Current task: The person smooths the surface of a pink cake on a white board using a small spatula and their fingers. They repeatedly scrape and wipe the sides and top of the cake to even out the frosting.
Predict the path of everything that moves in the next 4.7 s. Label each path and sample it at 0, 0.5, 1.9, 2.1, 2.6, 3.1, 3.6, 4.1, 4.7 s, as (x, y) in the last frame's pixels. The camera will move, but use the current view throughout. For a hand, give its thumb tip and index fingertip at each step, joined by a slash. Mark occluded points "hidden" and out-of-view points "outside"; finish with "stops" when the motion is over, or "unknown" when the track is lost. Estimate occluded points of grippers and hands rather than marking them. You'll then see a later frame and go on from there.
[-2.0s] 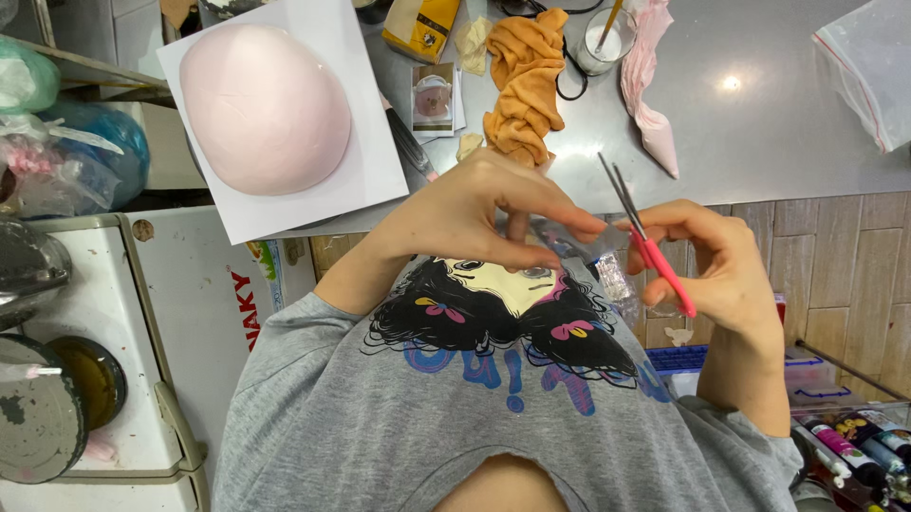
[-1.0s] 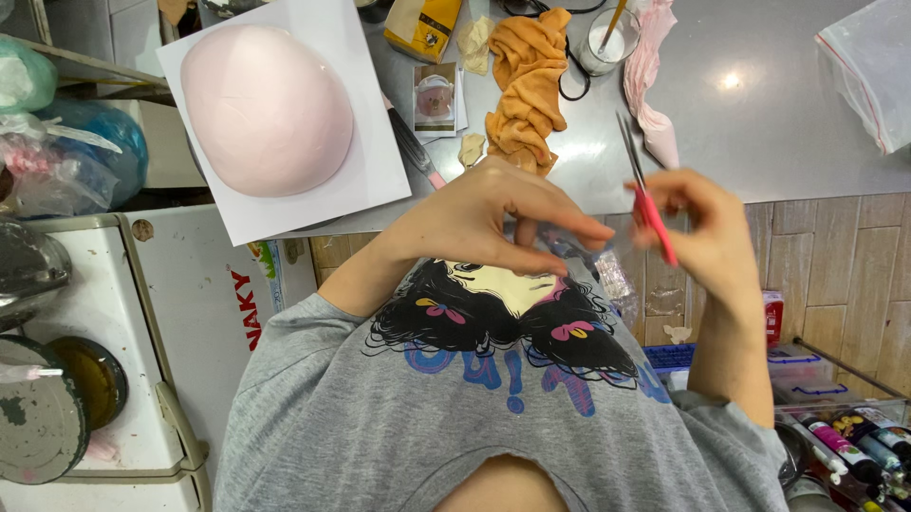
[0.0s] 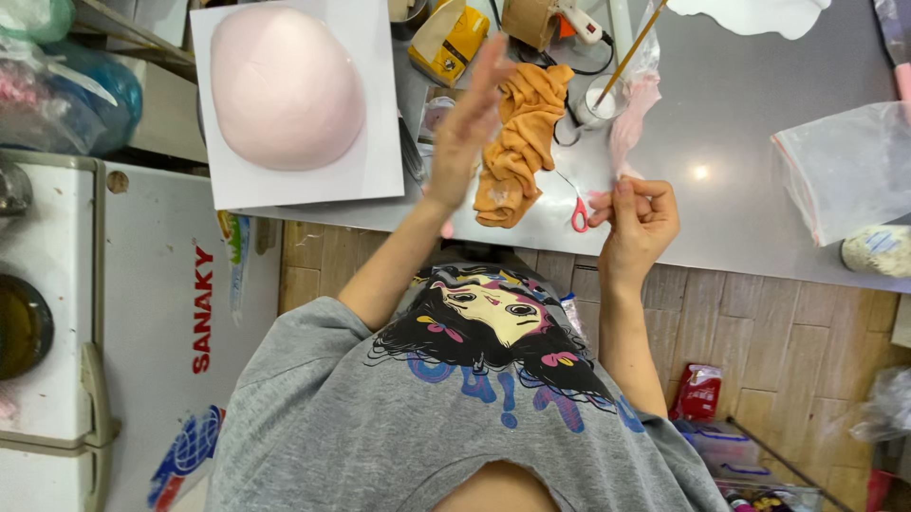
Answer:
pink cake on white board: (288, 90) (288, 90) (272, 104) (295, 98) (308, 104) (298, 111) (293, 111) (277, 112) (292, 114)
clear plastic scraper sheet: (612, 164) (504, 177) (368, 185) (408, 89) (355, 71) (337, 117) (349, 57) (313, 101) (337, 91)
left hand: (504, 127)/(505, 77) (450, 134)/(498, 133) (155, 161)/(179, 176) (225, 175)/(198, 164) (215, 165)/(233, 180) (215, 181)/(240, 192) (197, 186)/(229, 182) (216, 183)/(229, 187) (210, 205)/(240, 196)
right hand: (621, 180)/(621, 184) (516, 197)/(526, 198) (396, 194)/(387, 176) (424, 92)/(420, 65) (377, 73)/(355, 47) (367, 157)/(346, 132) (384, 86)/(370, 56) (348, 137)/(320, 112) (372, 117)/(357, 88)

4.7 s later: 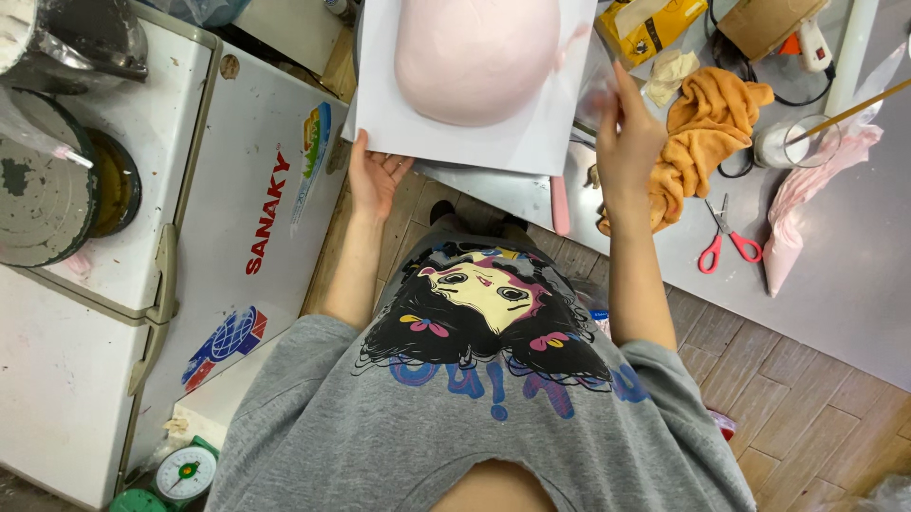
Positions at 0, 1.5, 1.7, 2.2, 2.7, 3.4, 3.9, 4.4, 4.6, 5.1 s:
pink cake on white board: (477, 54) (489, 41) (489, 39) (490, 54) (479, 63) (470, 68) (481, 60) stops
clear plastic scraper sheet: (587, 57) hidden hidden (593, 27) (578, 41) (611, 35) (641, 46) (613, 45) (612, 33) (600, 31)
left hand: (364, 134)/(384, 129) (370, 156)/(415, 141) (383, 165)/(431, 150) (380, 177)/(437, 152) (399, 180)/(459, 162) (346, 180)/(401, 147) (347, 168)/(402, 143) (372, 167)/(428, 156) (374, 168)/(429, 157) (368, 179)/(419, 163)
right hand: (612, 98)/(618, 61) outside (637, 7)/outside (628, 59)/(602, 39) (623, 87)/(595, 59) (653, 52)/(655, 21) (682, 77)/(685, 42) (652, 67)/(654, 32) (645, 58)/(649, 23) (630, 68)/(629, 27)

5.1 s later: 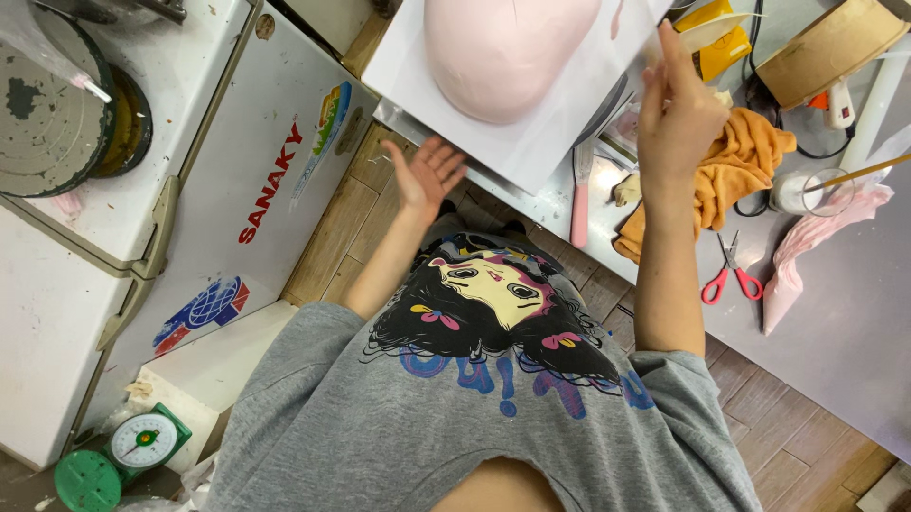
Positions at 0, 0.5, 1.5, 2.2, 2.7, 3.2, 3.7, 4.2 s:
pink cake on white board: (508, 50) (496, 51) (504, 56) (490, 58) (490, 54) (499, 51) (505, 49) (497, 54)
clear plastic scraper sheet: (638, 26) (616, 24) (618, 29) (594, 40) (591, 73) (647, 34) (619, 39) (609, 46)
left hand: (381, 143)/(434, 141) (358, 139)/(412, 138) (364, 133)/(416, 129) (386, 151)/(440, 150) (372, 144)/(431, 141) (367, 132)/(419, 129) (353, 126)/(409, 115) (377, 137)/(428, 135)
right hand: (660, 69)/(667, 26) (641, 66)/(646, 26) (636, 48)/(638, 20) (613, 73)/(611, 50) (628, 105)/(623, 80) (674, 45)/(676, 20) (641, 62)/(637, 39) (624, 83)/(620, 61)

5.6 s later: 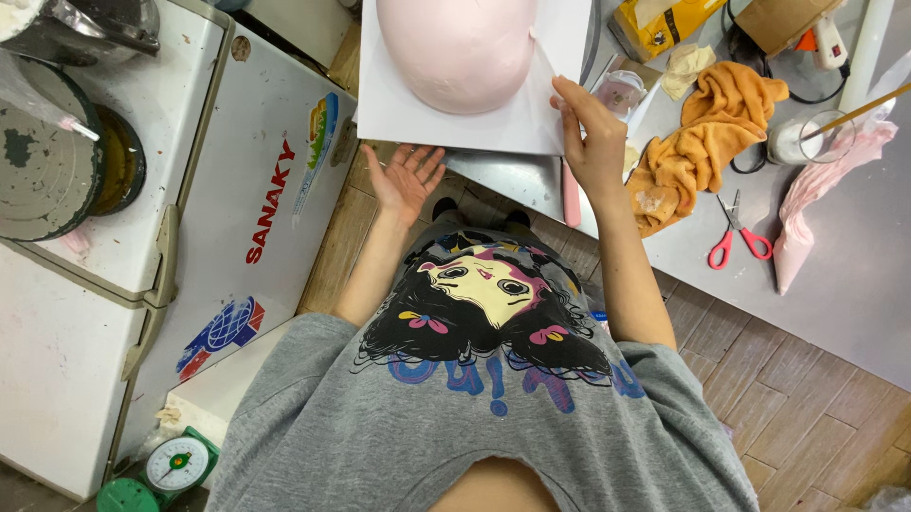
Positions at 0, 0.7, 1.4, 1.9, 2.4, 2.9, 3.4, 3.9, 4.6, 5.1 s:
pink cake on white board: (457, 46) (467, 47) (469, 37) (467, 46) (469, 52) (477, 52) (487, 46) (485, 46) (477, 45) (485, 46)
clear plastic scraper sheet: (544, 61) (564, 84) (562, 28) outside (565, 31) (583, 51) (622, 33) (590, 45) (592, 11) (577, 74)
left hand: (362, 147)/(416, 141) (379, 156)/(435, 147) (337, 143)/(392, 124) (353, 156)/(409, 140) (370, 160)/(431, 143) (406, 163)/(466, 158) (350, 153)/(407, 138) (366, 147)/(428, 132) (357, 149)/(411, 138) (402, 155)/(467, 156)
right hand: (566, 104)/(558, 80) (582, 135)/(582, 107) outside outside (618, 65)/(593, 46) (617, 94)/(598, 75) (660, 77)/(650, 46) (621, 92)/(609, 66) (612, 53)/(610, 20) (581, 127)/(583, 99)

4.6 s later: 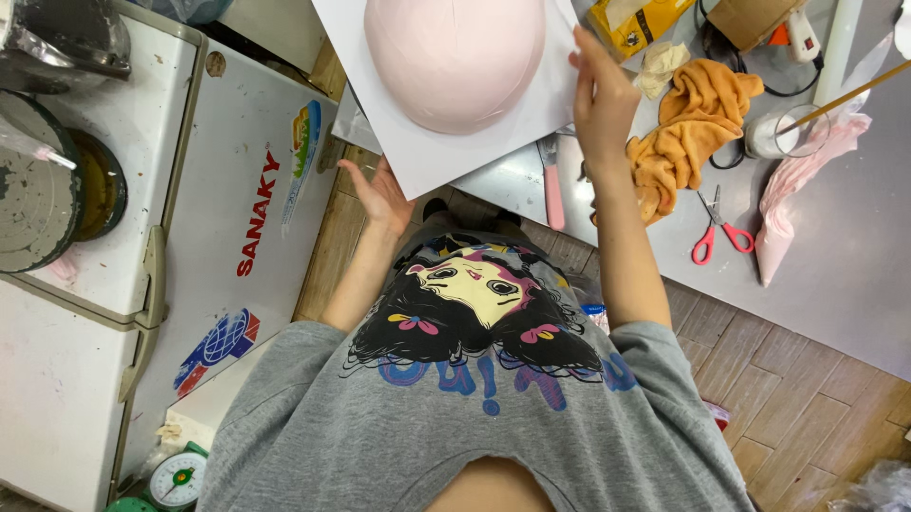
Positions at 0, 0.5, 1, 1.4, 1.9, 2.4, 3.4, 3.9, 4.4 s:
pink cake on white board: (454, 55) (462, 56) (473, 52) (474, 49) (455, 47) (455, 47) (456, 39) (462, 25) (459, 30)
clear plastic scraper sheet: (565, 20) (554, 83) (606, 38) (583, 13) (551, 70) (584, 26) (632, 49) hidden hidden
left hand: (340, 166)/(394, 151) (385, 169)/(452, 165) (330, 171)/(391, 142) (338, 170)/(395, 141) (390, 168)/(453, 168) (385, 173)/(447, 162) (375, 173)/(431, 154) (385, 175)/(443, 151) (395, 167)/(455, 143)
right hand: (588, 59)/(583, 27) (562, 135)/(561, 107) (639, 76)/(633, 48) (611, 42)/(600, 20) (578, 124)/(567, 98) (603, 53)/(608, 23) (673, 90)/(671, 60) unknown

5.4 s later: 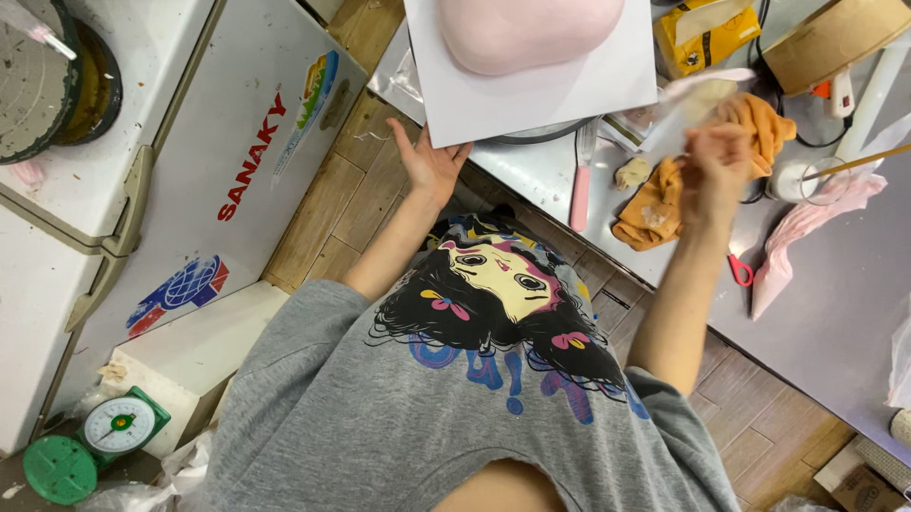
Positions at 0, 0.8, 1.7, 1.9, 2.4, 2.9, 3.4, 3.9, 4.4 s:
pink cake on white board: (528, 31) (520, 20) (522, 28) (520, 27) (535, 21) outside stops
clear plastic scraper sheet: (680, 111) (547, 40) (663, 26) (673, 29) (749, 192) (785, 242) (806, 232) (804, 227) (793, 227)
crumpled cream tissue: (707, 97) (707, 97) (707, 97) (707, 97) (707, 97) (761, 77) (793, 108) (809, 208) (791, 206)
left hand: (386, 125)/(442, 109) (396, 132)/(461, 122) (393, 128)/(456, 122) (402, 132)/(461, 125) (496, 158)/(529, 166) (745, 125)/(762, 111) (833, 121)/(833, 106) (839, 220)/(835, 209) (822, 229)/(823, 222)
right hand: (703, 129)/(721, 130) (575, 21)/(591, 23) (696, 11)/outside (717, 15)/outside (781, 206)/(785, 206) (751, 257)/(762, 251) (810, 250)/(815, 242) (836, 224)/(813, 245) (836, 234)/(816, 251)

